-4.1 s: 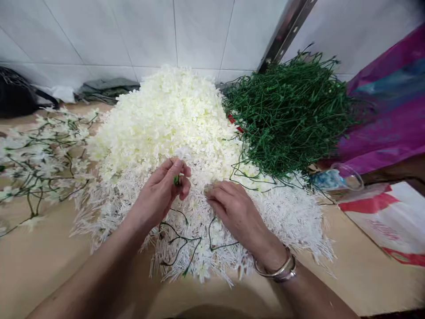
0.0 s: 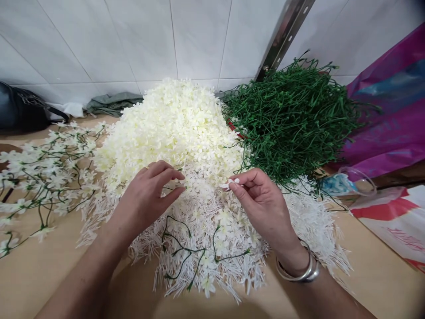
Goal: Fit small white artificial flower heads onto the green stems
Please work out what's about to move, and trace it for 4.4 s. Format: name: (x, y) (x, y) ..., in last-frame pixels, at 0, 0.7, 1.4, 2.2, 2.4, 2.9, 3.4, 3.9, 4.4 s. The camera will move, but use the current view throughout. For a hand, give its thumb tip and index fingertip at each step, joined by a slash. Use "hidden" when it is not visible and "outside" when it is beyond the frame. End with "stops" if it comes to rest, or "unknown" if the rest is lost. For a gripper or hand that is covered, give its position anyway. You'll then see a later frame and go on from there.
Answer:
thin green plastic stem: (177, 176) (204, 198) (204, 201) (201, 203) (200, 202) hidden hidden hidden hidden
small white flower head: (230, 183) (231, 194) (226, 198) (215, 199) (214, 199) (215, 182) hidden hidden hidden
left hand: (182, 184)/(183, 182) (212, 200)/(214, 198) (213, 202)/(216, 201) (215, 199)/(213, 204) (213, 198)/(212, 204) (210, 189)/(211, 186) (60, 141)/(53, 113) (224, 157)/(230, 148) (189, 158)/(189, 157)
right hand: (230, 183)/(235, 185) (230, 193)/(228, 192) (222, 200)/(224, 200) (214, 199)/(217, 199) (213, 197)/(217, 198) (240, 177)/(229, 174) (229, 190)/(220, 186) (205, 222)/(205, 213) (233, 183)/(231, 176)

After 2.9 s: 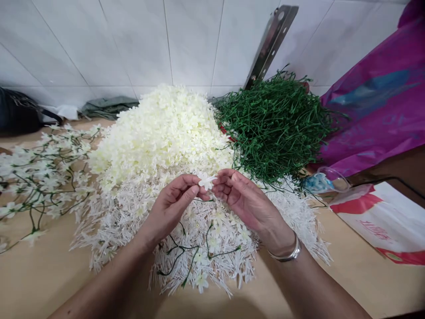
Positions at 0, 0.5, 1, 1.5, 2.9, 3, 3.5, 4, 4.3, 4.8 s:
thin green plastic stem: hidden hidden hidden (205, 151) (226, 203) (228, 200) hidden hidden hidden hidden
small white plastic stamen: hidden hidden hidden hidden hidden hidden hidden hidden (221, 174) (235, 175)
left hand: (202, 187)/(203, 185) (59, 142)/(52, 115) (216, 158)/(221, 150) (183, 158)/(183, 158) (192, 181)/(194, 181) (203, 178)/(204, 177) (179, 170)/(184, 172) (190, 189)/(193, 190) (211, 219)/(206, 209) (211, 183)/(214, 181)
right hand: (229, 175)/(220, 173) (219, 187)/(212, 185) (198, 217)/(198, 210) (224, 182)/(221, 175) (227, 182)/(224, 203) (224, 180)/(224, 203) (207, 175)/(203, 177) (199, 170)/(196, 175) (221, 177)/(225, 180) (228, 182)/(236, 182)

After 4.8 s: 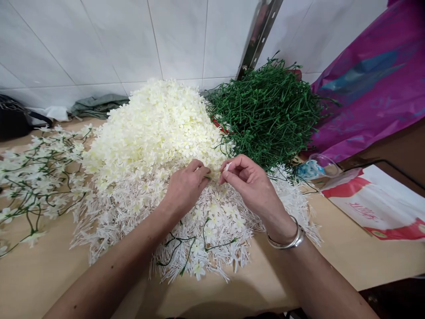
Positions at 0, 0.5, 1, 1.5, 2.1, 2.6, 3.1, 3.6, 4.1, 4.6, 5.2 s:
thin green plastic stem: hidden (173, 175) (174, 186) (181, 197) (189, 201) (184, 199) (178, 193) (196, 183) (200, 187) (200, 188) hidden
small white flower head: hidden (191, 174) (193, 178) (198, 184) (202, 184) (201, 183) (210, 180) (210, 182) (208, 185) (205, 185) (205, 186)
small white plastic stamen: (226, 167) (216, 173) (208, 178) hidden hidden hidden hidden hidden hidden hidden hidden
left hand: (206, 176)/(209, 174) (192, 171)/(188, 172) (196, 178)/(193, 178) (202, 184)/(202, 184) (202, 185)/(199, 180) (202, 186)/(199, 188) (181, 180)/(195, 177) (196, 183)/(206, 184) (199, 188)/(207, 188) (198, 188)/(205, 188) (200, 188)/(204, 193)
right hand: (220, 174)/(228, 173) (210, 182)/(214, 175) (207, 180)/(209, 178) (204, 185)/(199, 185) (203, 184)/(204, 186) (202, 184)/(201, 185) (207, 179)/(213, 180) (207, 181)/(208, 180) (204, 187)/(205, 185) stops

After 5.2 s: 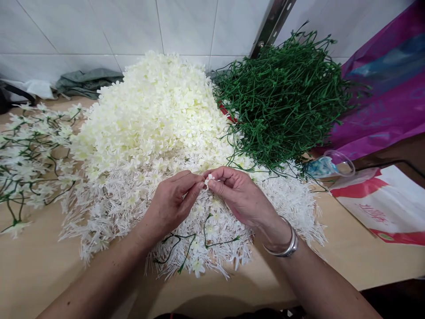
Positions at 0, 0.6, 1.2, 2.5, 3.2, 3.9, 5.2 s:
thin green plastic stem: hidden hidden hidden hidden (146, 171) (175, 174) (171, 170)
small white flower head: hidden hidden hidden hidden hidden (187, 167) (178, 165)
left hand: (203, 183)/(207, 188) (203, 184)/(208, 188) (201, 182)/(207, 187) (168, 152)/(162, 138) (170, 157)/(183, 162) (188, 172)/(186, 166) (189, 169)/(183, 169)
right hand: (207, 183)/(210, 183) (207, 180)/(208, 180) (202, 182)/(207, 183) (215, 172)/(212, 171) (216, 159)/(200, 157) (203, 189)/(202, 187) (220, 162)/(216, 161)

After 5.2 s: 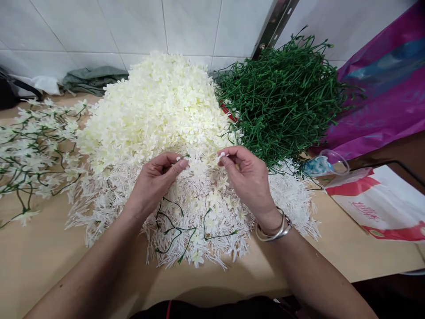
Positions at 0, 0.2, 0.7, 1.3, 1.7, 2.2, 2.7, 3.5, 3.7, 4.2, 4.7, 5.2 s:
thin green plastic stem: (174, 164) (169, 157) (177, 163) (187, 166) (190, 167) (189, 167) (190, 168) (185, 165) (189, 166) (186, 167) (193, 169) (175, 165)
small white flower head: (181, 159) (177, 157) (185, 168) (196, 168) (198, 169) (198, 167) (199, 171) (198, 167) (200, 168) (195, 168) (199, 171) (216, 161)
left hand: (191, 163)/(185, 164) (183, 154)/(176, 152) (194, 161)/(181, 166) (201, 173)/(196, 164) (204, 175)/(200, 171) (200, 171)/(195, 169) (203, 173)/(200, 172) (201, 171)/(199, 165) (202, 172)/(200, 170) (203, 171)/(198, 171) (206, 172)/(205, 175) (180, 157)/(186, 151)
right hand: (221, 157)/(217, 157) (225, 157)/(214, 153) (206, 172)/(200, 174) (205, 168)/(210, 170) (203, 171)/(204, 173) (207, 170)/(211, 172) (204, 172)/(207, 176) (203, 169)/(213, 168) (203, 169)/(213, 169) (202, 174)/(201, 179) (204, 171)/(210, 164) (213, 162)/(219, 163)

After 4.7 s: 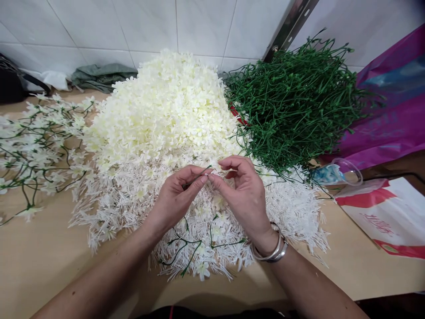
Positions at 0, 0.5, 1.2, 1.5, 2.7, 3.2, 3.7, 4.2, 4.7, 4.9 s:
thin green plastic stem: (201, 173) (183, 168) (183, 161) (192, 161) (217, 180) (212, 181) (214, 181) (215, 182) hidden hidden
small white flower head: (207, 175) (224, 165) (195, 198) (206, 183) (230, 180) (222, 178) (215, 178) (222, 179) (215, 182) (215, 182)
left hand: (215, 176)/(213, 180) (189, 160)/(194, 153) (183, 163)/(193, 141) (175, 160)/(183, 135) (211, 183)/(221, 183) (209, 184)/(212, 188) (207, 185)/(199, 201) (212, 184)/(211, 195) (208, 185)/(202, 200) (208, 186)/(202, 201)
right hand: (211, 175)/(218, 168) (222, 166)/(228, 168) (183, 204)/(194, 203) (198, 187)/(207, 187) (228, 180)/(228, 179) (217, 179)/(222, 178) (213, 181)/(216, 182) (220, 181)/(219, 179) (213, 184)/(215, 182) (214, 185)/(217, 183)

